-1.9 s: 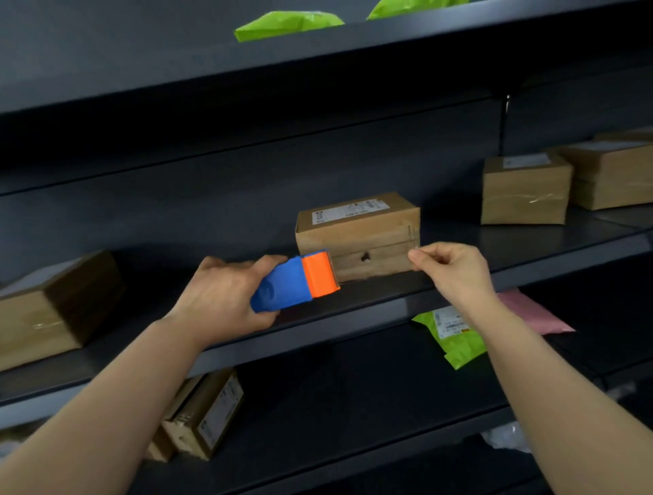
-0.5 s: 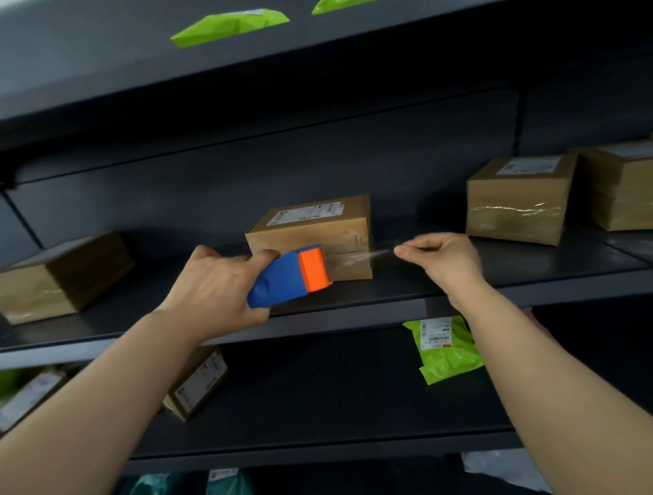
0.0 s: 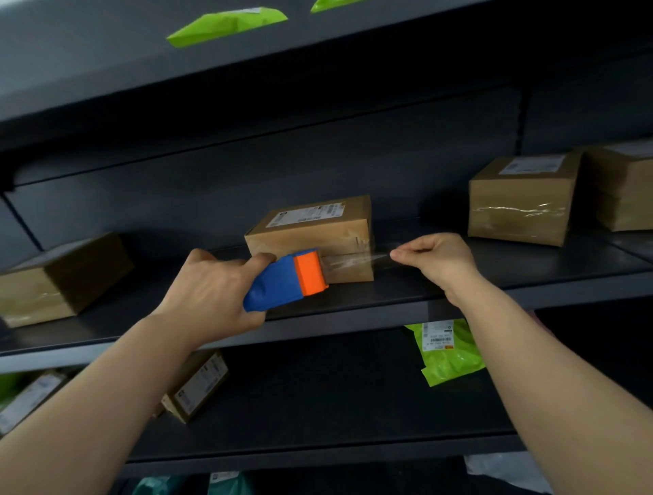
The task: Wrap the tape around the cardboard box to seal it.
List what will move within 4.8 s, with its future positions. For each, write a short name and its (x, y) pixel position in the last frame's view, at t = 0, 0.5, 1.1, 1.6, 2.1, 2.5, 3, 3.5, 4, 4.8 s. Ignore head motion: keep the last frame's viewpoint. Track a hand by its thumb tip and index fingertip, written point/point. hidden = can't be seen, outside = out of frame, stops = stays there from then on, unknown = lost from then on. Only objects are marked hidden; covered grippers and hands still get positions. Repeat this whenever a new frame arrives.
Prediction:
blue and orange tape dispenser: (278, 283) (277, 281) (279, 279) (280, 276) (282, 274) (281, 280) (266, 276) (219, 277) (183, 283) (212, 271)
cardboard box with white label and small hole: (311, 239) (311, 239) (311, 239) (311, 239) (311, 239) (311, 239) (304, 241) (300, 244) stops
left hand: (257, 311)/(262, 262) (257, 313)/(264, 263) (255, 311)/(263, 260) (260, 307)/(266, 256) (261, 306)/(268, 253) (259, 311)/(268, 257) (243, 304)/(258, 249) (194, 307)/(207, 254) (166, 311)/(172, 258) (191, 301)/(198, 254)
right hand: (387, 251)/(396, 251) (387, 250)/(395, 248) (383, 248)/(391, 247) (368, 248)/(377, 243) (381, 253)/(374, 238) (358, 250)/(342, 180) (324, 281)/(312, 212) (315, 286)/(310, 215) (310, 284)/(311, 216) (305, 284)/(311, 217)

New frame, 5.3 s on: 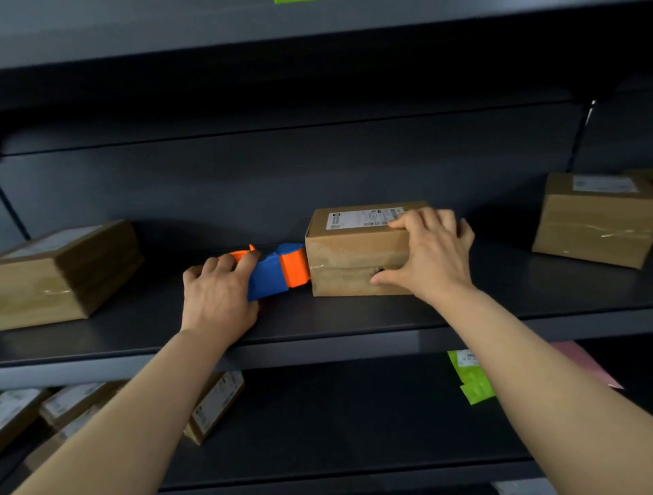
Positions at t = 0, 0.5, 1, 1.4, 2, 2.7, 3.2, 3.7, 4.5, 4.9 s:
blue and orange tape dispenser: (264, 274) (266, 274) (268, 275) (266, 273) (266, 274) (286, 285) (263, 276) (283, 273) (303, 273) (301, 271)
cardboard box with white label and small hole: (369, 250) (370, 250) (381, 245) (380, 245) (375, 246) (375, 251) (386, 256) (390, 256) (380, 249) (388, 249)
left hand: (246, 306)/(248, 259) (245, 306)/(248, 260) (246, 306)/(249, 260) (247, 306)/(247, 257) (247, 309)/(247, 260) (264, 308)/(281, 257) (246, 306)/(261, 255) (255, 299)/(271, 253) (276, 296)/(291, 251) (275, 296)/(293, 249)
right hand: (369, 275)/(394, 221) (353, 254)/(399, 223) (321, 259)/(336, 220) (309, 256)/(322, 217) (373, 239)/(391, 218) (321, 229)/(319, 218) (363, 238)/(343, 223) (375, 240)/(351, 223) (356, 232)/(374, 234) (337, 214)/(369, 214)

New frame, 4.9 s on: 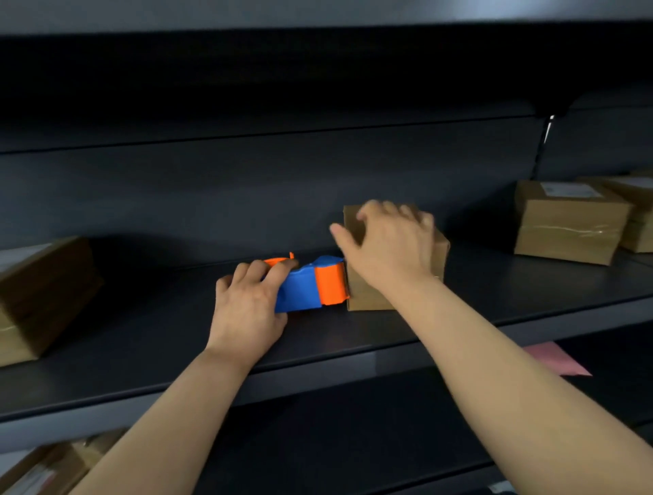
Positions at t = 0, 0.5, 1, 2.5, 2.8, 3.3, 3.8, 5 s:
blue and orange tape dispenser: (299, 286) (308, 292) (277, 281) (318, 271) (317, 270) (318, 271) (341, 285) (346, 271)
cardboard box with white label and small hole: (394, 258) (367, 258) (415, 264) (434, 253) (428, 252) (440, 250) (417, 255) (440, 251)
left hand: (272, 315)/(290, 262) (281, 318)/(300, 264) (256, 307)/(269, 258) (289, 298)/(300, 255) (288, 300)/(299, 256) (291, 299)/(303, 256) (319, 302)/(340, 257) (314, 294)/(331, 253)
right hand: (340, 223)/(370, 223) (336, 238)/(329, 217) (427, 242)/(402, 230) (354, 243)/(365, 223) (420, 233)/(426, 216) (359, 224)/(375, 216) (362, 228)/(364, 218) (413, 231)/(416, 232)

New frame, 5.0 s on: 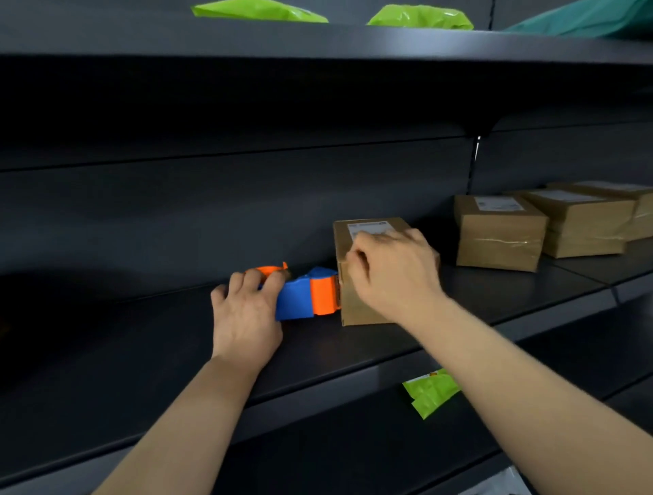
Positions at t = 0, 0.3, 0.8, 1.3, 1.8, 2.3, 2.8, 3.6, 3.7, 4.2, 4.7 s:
blue and orange tape dispenser: (294, 296) (293, 296) (295, 298) (312, 308) (273, 298) (266, 295) (285, 295) (286, 298) (286, 298) (292, 301) (307, 308)
cardboard box with white label and small hole: (383, 272) (377, 269) (372, 267) (371, 276) (399, 279) (402, 280) (406, 274) (401, 268) (400, 268) (409, 268) (403, 271)
left hand: (261, 323)/(277, 278) (261, 326)/(276, 280) (264, 325)/(282, 278) (284, 330)/(303, 281) (246, 328)/(264, 278) (235, 322)/(253, 277) (252, 325)/(268, 279) (257, 326)/(270, 281) (256, 327)/(271, 282) (264, 328)/(282, 281) (282, 328)/(308, 277)
right hand: (355, 253)/(359, 253) (331, 258)/(353, 260) (329, 231)/(353, 239) (328, 251)/(326, 235) (385, 255)/(374, 254) (389, 256)/(376, 254) (391, 242)/(382, 249) (390, 244)/(394, 241) (389, 246)/(392, 242) (318, 241)/(339, 235) (341, 262)/(329, 233)

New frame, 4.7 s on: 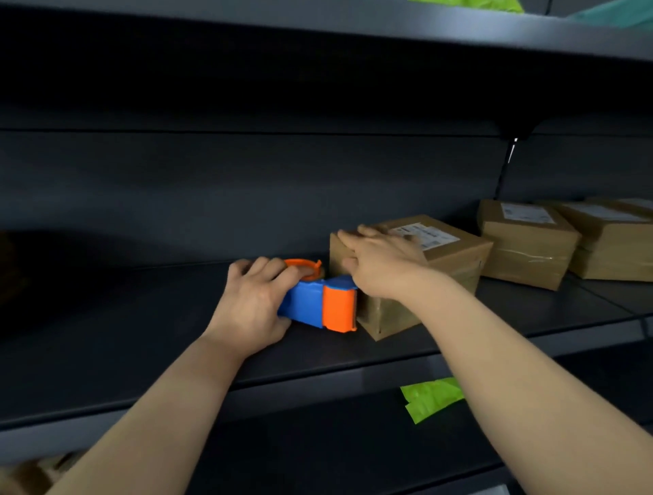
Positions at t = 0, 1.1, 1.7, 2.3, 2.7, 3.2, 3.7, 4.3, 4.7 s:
blue and orange tape dispenser: (307, 299) (308, 290) (306, 290) (317, 297) (276, 283) (267, 279) (308, 278) stops
cardboard box with white label and small hole: (410, 274) (402, 270) (391, 266) (382, 265) (404, 277) (423, 280) (424, 279) (424, 271) (423, 270)
left hand: (280, 315)/(312, 268) (270, 306)/(295, 270) (269, 307)/(294, 266) (282, 312)/(312, 268) (245, 308)/(268, 265) (231, 304)/(251, 261) (266, 295)/(283, 267) (266, 306)/(282, 268) (269, 306)/(284, 265)
right hand: (347, 257)/(338, 225) (408, 258)/(364, 249) (393, 238)/(394, 247) (352, 245)/(343, 220) (410, 256)/(378, 235) (433, 260)/(402, 241) (436, 263)/(403, 246) (348, 249)/(367, 246) (424, 247)/(436, 249)

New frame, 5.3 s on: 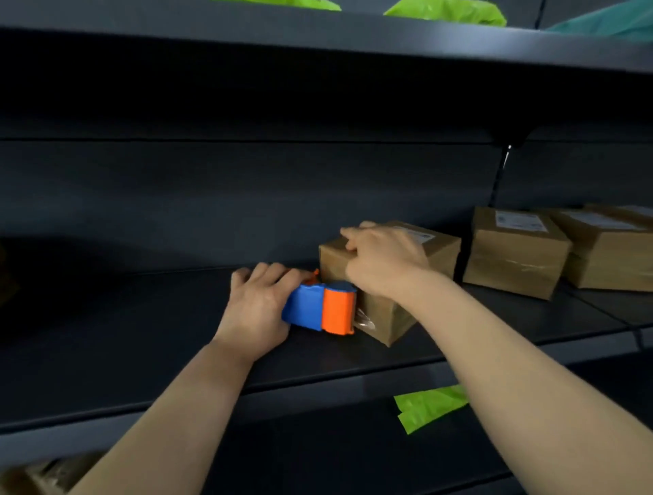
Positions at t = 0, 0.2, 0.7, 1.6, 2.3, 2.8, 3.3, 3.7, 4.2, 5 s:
blue and orange tape dispenser: (308, 304) (307, 304) (271, 292) (296, 281) (292, 272) (286, 279) stops
cardboard box with white label and small hole: (391, 279) (392, 277) (406, 282) (408, 278) (407, 279) (406, 278) (423, 275) (415, 278) (399, 275) (382, 273)
left hand: (273, 317)/(304, 277) (278, 316)/(305, 278) (230, 314)/(256, 273) (265, 285)/(281, 260) (318, 288)/(290, 244) (369, 315)/(381, 288) (438, 324)/(380, 272) (395, 312)/(383, 280) (426, 303)/(349, 256) (377, 302)/(315, 275)
right hand: (355, 255)/(344, 225) (340, 262)/(341, 238) (377, 258)/(360, 237) (377, 312)/(367, 241) (373, 310)/(368, 240) (376, 303)/(367, 240) (414, 309)/(482, 227) (443, 321)/(470, 246) (438, 281)/(414, 239) (401, 299)/(437, 269)

